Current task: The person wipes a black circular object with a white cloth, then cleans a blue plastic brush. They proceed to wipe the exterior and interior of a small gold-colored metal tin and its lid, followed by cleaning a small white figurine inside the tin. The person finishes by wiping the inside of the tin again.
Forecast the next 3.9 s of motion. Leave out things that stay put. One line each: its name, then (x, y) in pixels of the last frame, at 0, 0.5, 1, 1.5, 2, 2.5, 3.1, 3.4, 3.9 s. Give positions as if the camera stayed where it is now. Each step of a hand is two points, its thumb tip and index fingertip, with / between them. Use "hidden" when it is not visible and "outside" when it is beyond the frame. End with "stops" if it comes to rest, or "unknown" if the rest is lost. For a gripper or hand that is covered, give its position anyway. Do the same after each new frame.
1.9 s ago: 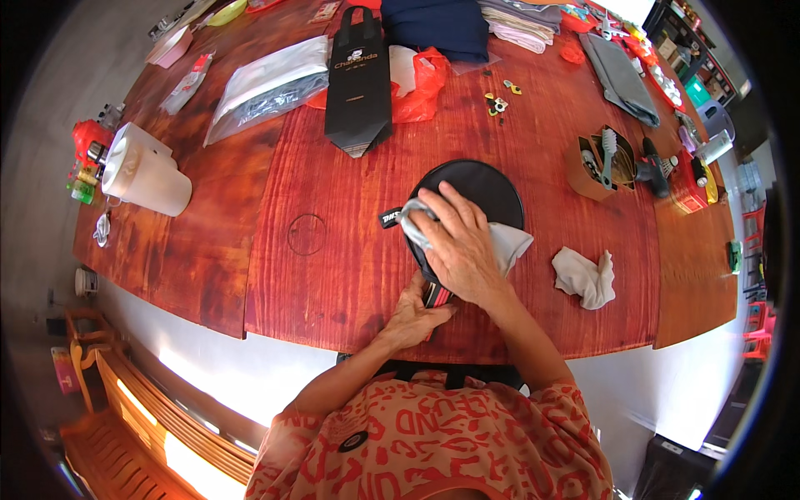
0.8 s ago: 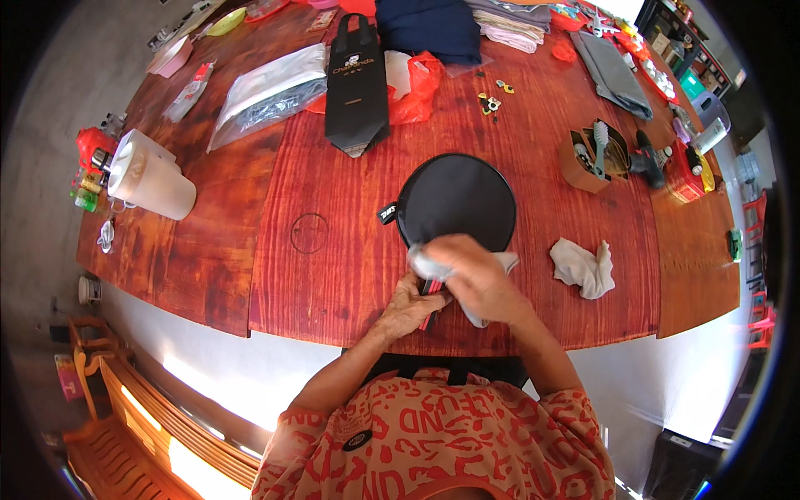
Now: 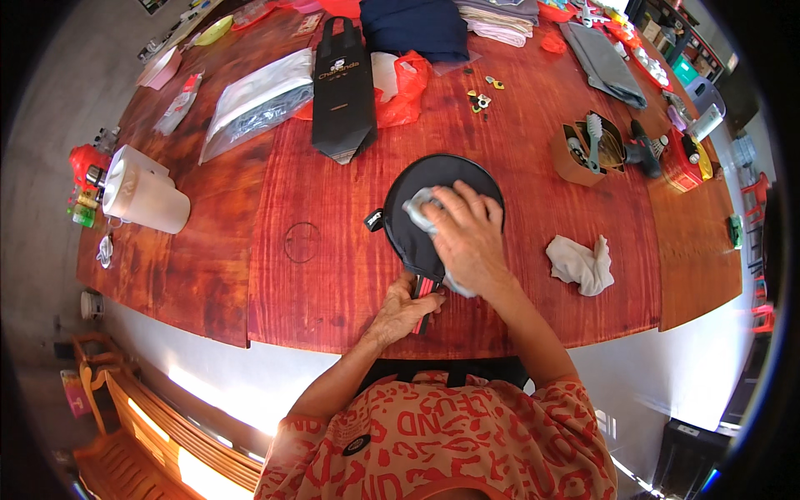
black table tennis case with paddles: (441, 215) (450, 215) (463, 236) (440, 248) (451, 246) (447, 235) (443, 225) (437, 226) (455, 253)
pale blue-grey wiping cloth: (428, 212) (435, 203) (537, 191) (461, 230) (491, 178) (485, 185) (486, 183) (489, 179) (484, 206)
left hand: (441, 297)/(434, 280) (427, 286)/(398, 259) (426, 302)/(421, 289) (417, 316)/(421, 302) (412, 305)/(412, 294) (460, 265)/(426, 225) (443, 250)/(424, 230) (441, 241)/(427, 222) (435, 236)/(431, 228)
right hand: (440, 234)/(432, 209) (434, 233)/(439, 193) (527, 197)/(536, 168) (463, 243)/(466, 216) (500, 170)/(487, 170) (481, 187)/(482, 179) (501, 173)/(480, 167) (486, 183)/(487, 165) (480, 192)/(487, 194)

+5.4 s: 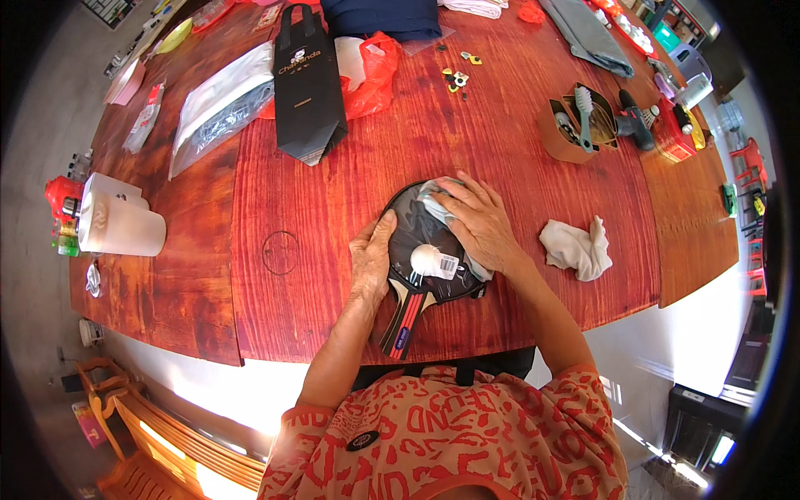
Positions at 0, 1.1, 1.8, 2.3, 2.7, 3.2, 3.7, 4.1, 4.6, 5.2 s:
black table tennis case with paddles: (434, 246) (434, 247) (432, 246) (430, 232) (427, 222) (425, 220) (430, 213) (429, 213) (426, 220) (426, 220)
pale blue-grey wiping cloth: (441, 210) (402, 247) (462, 204) (469, 242) (449, 279) (435, 302) (399, 262) (386, 241) (383, 203) (478, 213)
left hand: (388, 211)/(401, 219) (341, 205)/(398, 210) (396, 214)/(400, 217) (379, 209)/(390, 213) (371, 210)/(383, 215) (373, 212)/(382, 216) (367, 216)/(385, 215) (346, 220)/(387, 216) (368, 216)/(386, 213) (372, 216)/(384, 218)
right hand: (450, 224)/(437, 199) (426, 260)/(391, 256) (463, 205)/(459, 178) (469, 258)/(478, 225) (457, 291)/(449, 263) (451, 320)/(436, 301) (417, 280)/(408, 264) (409, 255)/(401, 239) (396, 210)/(377, 196) (469, 192)/(471, 179)

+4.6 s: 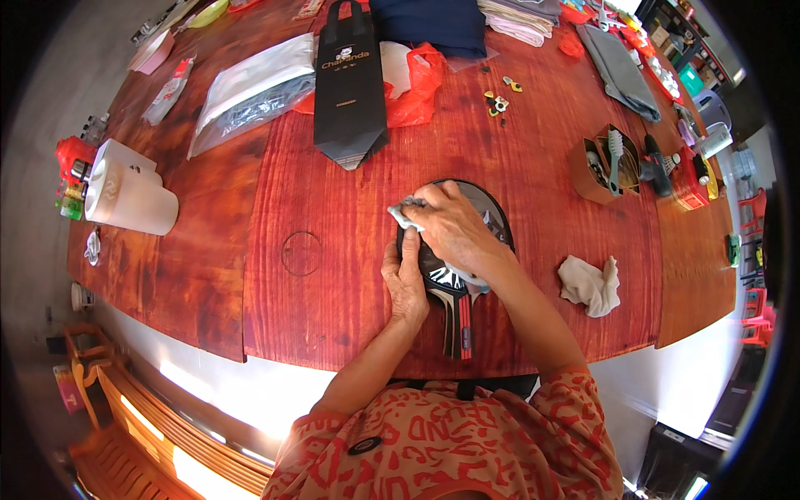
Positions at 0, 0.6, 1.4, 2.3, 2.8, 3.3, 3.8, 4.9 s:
black table tennis case with paddles: (455, 241) (453, 241) (450, 238) (476, 201) (472, 208) (481, 270) (483, 286) (505, 261)
pale blue-grey wiping cloth: (415, 217) (502, 240) (491, 337) (485, 308) (499, 296) (547, 282) (567, 213) (580, 231)
left hand: (400, 229)/(415, 228) (402, 229)/(411, 232) (393, 230)/(405, 232) (481, 268)/(478, 248) (469, 288)/(471, 268) (447, 351)/(470, 319) (430, 352)/(449, 337) (468, 340)/(493, 314)
right hand: (427, 227)/(410, 210) (497, 218)/(501, 205) (475, 325)/(483, 300) (475, 323)/(492, 287) (491, 307)/(498, 295) (536, 310)/(545, 279) (584, 228)/(554, 214) (565, 253)/(560, 220)

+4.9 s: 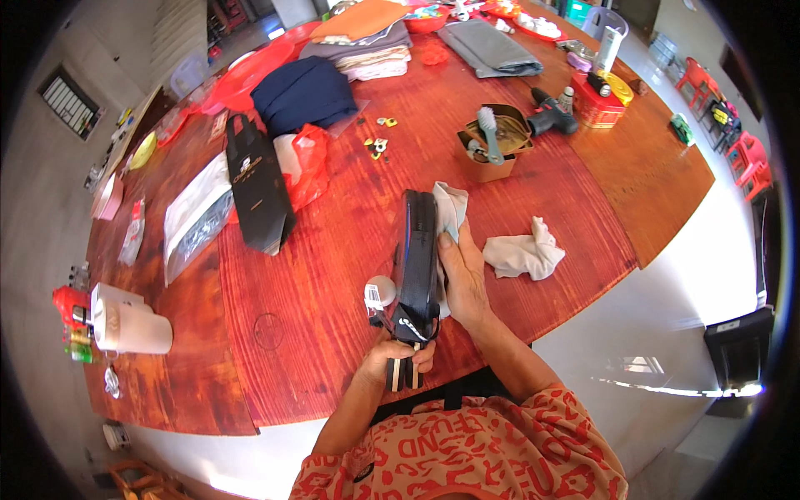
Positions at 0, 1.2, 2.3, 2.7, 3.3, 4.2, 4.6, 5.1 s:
black table tennis case with paddles: (414, 272) (439, 263) (432, 256) (461, 267) (482, 297) (438, 268) (409, 251) (392, 233)
pale blue-grey wiping cloth: (449, 215) hidden (482, 238) (497, 256) (476, 260) (516, 266) (471, 306) (442, 343)
left hand: (408, 349)/(430, 320) (417, 342)/(412, 315) (433, 341)/(431, 329) (459, 348)/(413, 290) (477, 359)/(430, 294) (436, 346)/(384, 291) (428, 325)/(420, 311) (418, 304)/(384, 271)
right hand: (440, 241)/(430, 216) (434, 253)/(425, 238) (486, 259)/(476, 225) (498, 280)/(491, 247) (466, 299)/(453, 267) (522, 222)/(499, 220) (477, 255)/(457, 248) (432, 330)/(424, 326)

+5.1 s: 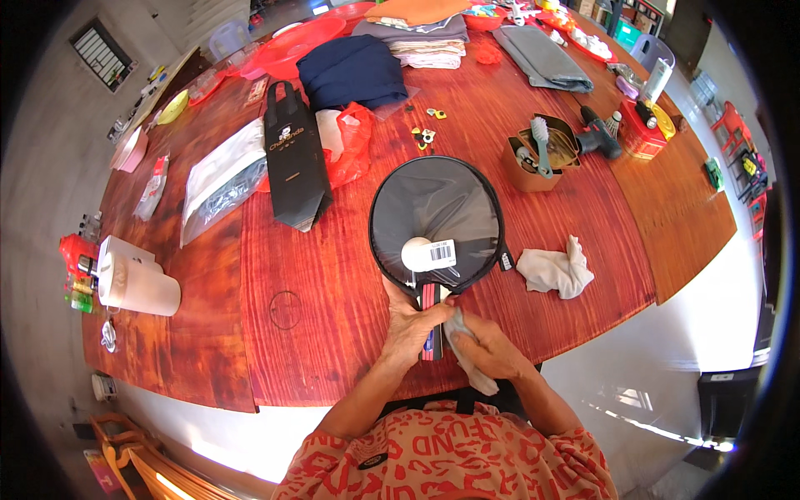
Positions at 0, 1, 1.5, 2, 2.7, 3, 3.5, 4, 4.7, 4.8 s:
black table tennis case with paddles: (436, 229) (412, 172) (399, 142) stops
pale blue-grey wiping cloth: (466, 347) (475, 309) (477, 308) (470, 303) (559, 273) (557, 272) (560, 271) (499, 279) (469, 308) (471, 314)
blue plastic brush: (541, 144) (541, 144) (541, 144) (541, 144) (541, 144) (540, 146) (513, 178) (479, 240) (443, 256) (444, 257)
crumpled white cloth: (556, 269) (556, 269) (556, 269) (556, 269) (607, 269) (607, 270) (610, 268) (602, 268) stops
left hand: (449, 305)/(419, 266) (433, 210)/(384, 198) (421, 173)/(388, 165) (415, 166)/(403, 159) (480, 156)/(473, 159) (539, 170)/(531, 180) (504, 216)/(507, 224) (464, 269)/(467, 267) (429, 235)/(450, 232) (428, 236)/(449, 233)
right hand: (459, 333)/(451, 328) (467, 302)/(475, 284) (468, 304)/(477, 285) (465, 303)/(476, 282) (558, 259)/(572, 245) (556, 262)/(569, 251) (558, 254)/(564, 247) (485, 253)/(482, 250) (468, 308)/(458, 287) (469, 313)/(459, 293)

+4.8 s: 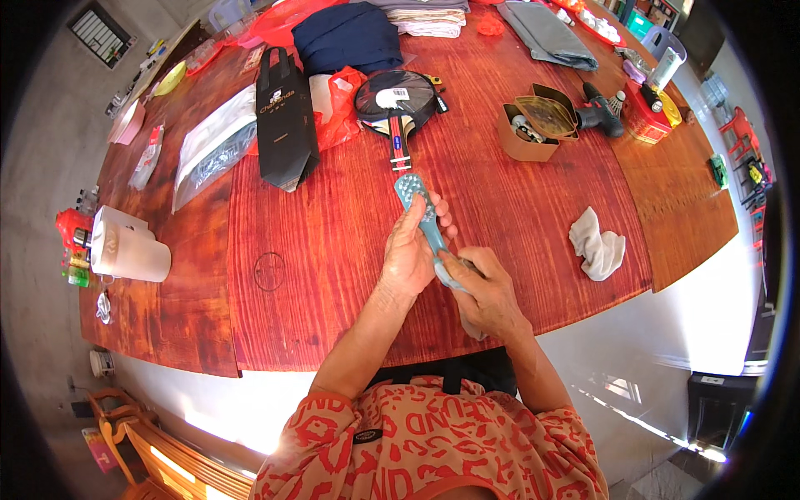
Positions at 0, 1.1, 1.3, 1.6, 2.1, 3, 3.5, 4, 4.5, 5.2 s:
pale blue-grey wiping cloth: (454, 280) (468, 245) (465, 213) (440, 260) (439, 222) (428, 277) (438, 239) (453, 258) (455, 291) (465, 279)
blue plastic brush: (426, 217) (447, 260) (447, 254) (440, 256) (438, 262) (418, 234) (440, 260) (436, 231) (436, 236) (446, 205)
left hand: (412, 197)/(434, 195) (436, 223)/(456, 219) (434, 220)/(453, 210) (416, 222)/(444, 224) (417, 219)/(438, 210) (388, 205)/(419, 204) (418, 227)/(438, 217) (422, 208)/(429, 202) (421, 205)/(425, 203) (452, 222)/(462, 217)
right hand: (452, 279)/(442, 257) (464, 236)/(466, 212) (460, 227)/(463, 199) (443, 274)/(435, 251) (440, 242)/(441, 207) (428, 297)/(422, 270) (442, 255)/(436, 229) (443, 265)/(449, 260) (442, 276)/(447, 273) (457, 258)/(457, 262)

